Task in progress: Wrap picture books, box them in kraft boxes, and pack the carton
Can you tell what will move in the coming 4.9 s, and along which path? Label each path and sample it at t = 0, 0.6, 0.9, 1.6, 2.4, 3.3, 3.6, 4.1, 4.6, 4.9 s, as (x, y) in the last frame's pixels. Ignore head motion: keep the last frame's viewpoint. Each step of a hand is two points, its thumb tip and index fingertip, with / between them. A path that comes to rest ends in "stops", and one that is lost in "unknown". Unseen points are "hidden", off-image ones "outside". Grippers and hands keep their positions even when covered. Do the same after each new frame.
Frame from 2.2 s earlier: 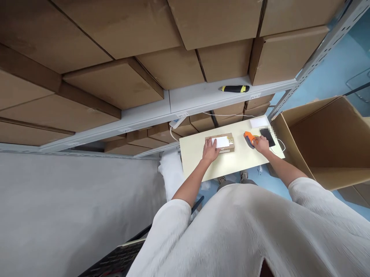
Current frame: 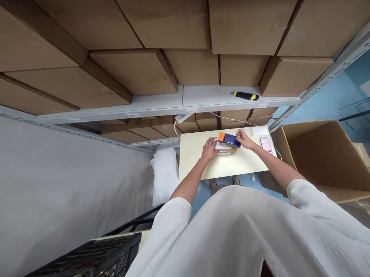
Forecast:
left hand: (218, 150)/(218, 141) (219, 150)/(218, 142) (217, 149)/(218, 142) (222, 139)/(224, 136) (220, 139)/(219, 135) (214, 138)/(206, 135) (202, 139)/(194, 136) (204, 144)/(197, 142) (211, 145)/(206, 143) (208, 147)/(208, 142)
right hand: (235, 138)/(235, 136) (236, 147)/(241, 140) (236, 146)/(239, 139) (238, 146)/(240, 140) (237, 147)/(239, 140) (233, 146)/(231, 139) (238, 145)/(238, 139) (233, 147)/(236, 140) stops

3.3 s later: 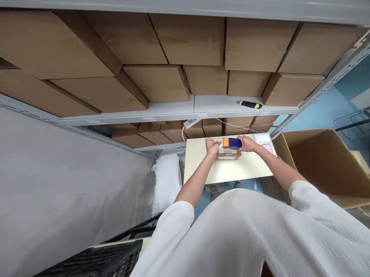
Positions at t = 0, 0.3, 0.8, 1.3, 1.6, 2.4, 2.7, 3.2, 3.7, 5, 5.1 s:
orange and blue tape dispenser: (232, 142) (238, 142) (236, 144) (236, 144) (235, 145) (241, 145) (259, 146) (252, 150) (246, 149) (240, 120) (229, 113)
left hand: (221, 142)/(213, 139) (210, 143)/(202, 140) (210, 148)/(204, 146) (217, 149)/(212, 148) (214, 151)/(214, 147) (223, 155)/(222, 142) (223, 155)/(221, 142) (223, 156)/(222, 143) stops
right hand: (238, 150)/(237, 143) (243, 149)/(243, 143) (238, 151)/(241, 145) (239, 150)/(241, 145) (240, 150)/(240, 145) (250, 151)/(247, 145) (268, 151)/(264, 147) (261, 155)/(257, 150) (250, 155)/(248, 148) (246, 125)/(244, 124) (236, 118)/(234, 113)

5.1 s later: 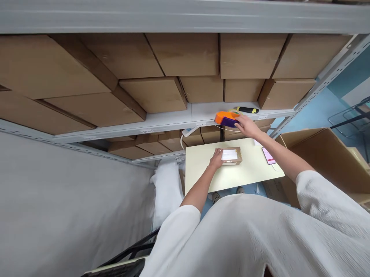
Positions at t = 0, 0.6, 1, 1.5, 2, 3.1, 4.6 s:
orange and blue tape dispenser: (228, 119) (216, 111) stops
left hand: (226, 161)/(224, 150) (224, 162)/(224, 150) (225, 162)/(224, 151) (227, 158)/(228, 149) (254, 153)/(255, 148) (255, 150)/(255, 148) (250, 141)/(248, 138)
right hand: (234, 124)/(232, 119) (223, 116)/(221, 108) (233, 160)/(231, 154) (252, 158)/(251, 154) (269, 150)/(267, 146) (259, 140)/(258, 140) (273, 139)/(272, 140)

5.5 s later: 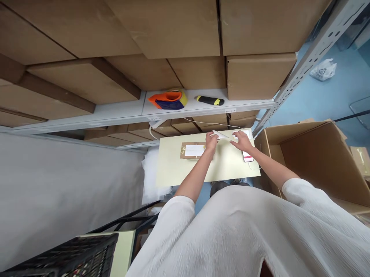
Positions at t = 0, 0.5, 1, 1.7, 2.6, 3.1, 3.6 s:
white adhesive label: (224, 136) (201, 146) (192, 152) (193, 151) (194, 152) stops
left hand: (218, 135)/(214, 133) (195, 142)/(193, 136) (186, 148)/(185, 144) (186, 153)/(184, 145) (187, 153)/(186, 149) (185, 154)/(188, 150) (192, 162)/(194, 148)
right hand: (232, 141)/(232, 135) (212, 146)/(212, 146) (203, 151)/(204, 149) (203, 152)/(204, 145) (205, 153)/(205, 147) (206, 151)/(206, 146) (199, 161)/(201, 148)

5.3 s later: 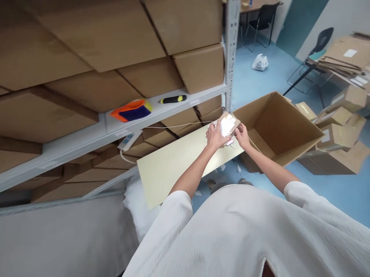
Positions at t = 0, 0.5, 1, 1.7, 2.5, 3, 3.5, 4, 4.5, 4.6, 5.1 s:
small kraft box: (227, 125) (271, 125) (271, 132) (260, 127) (248, 132) (240, 135) stops
white adhesive label: (227, 125) (270, 125) (270, 133) (259, 128) (247, 132) (240, 136) stops
left hand: (228, 138)/(219, 120) (271, 135)/(268, 116) (270, 137)/(269, 122) (262, 132)/(258, 122) (244, 132)/(246, 127) (237, 140)/(238, 136) (236, 141)/(237, 141) (234, 140)/(235, 140) (235, 141)/(236, 141) (235, 141)/(236, 141) (237, 138)/(238, 138)

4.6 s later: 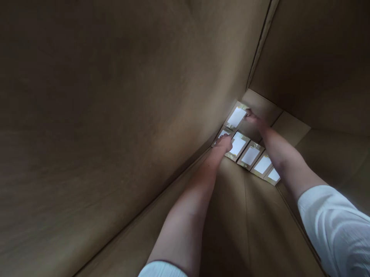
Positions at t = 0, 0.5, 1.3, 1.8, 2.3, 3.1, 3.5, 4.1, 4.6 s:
left hand: (232, 143)/(233, 138) (234, 139)/(237, 132) (253, 164)/(256, 154) (284, 229)/(283, 198) outside outside outside outside outside

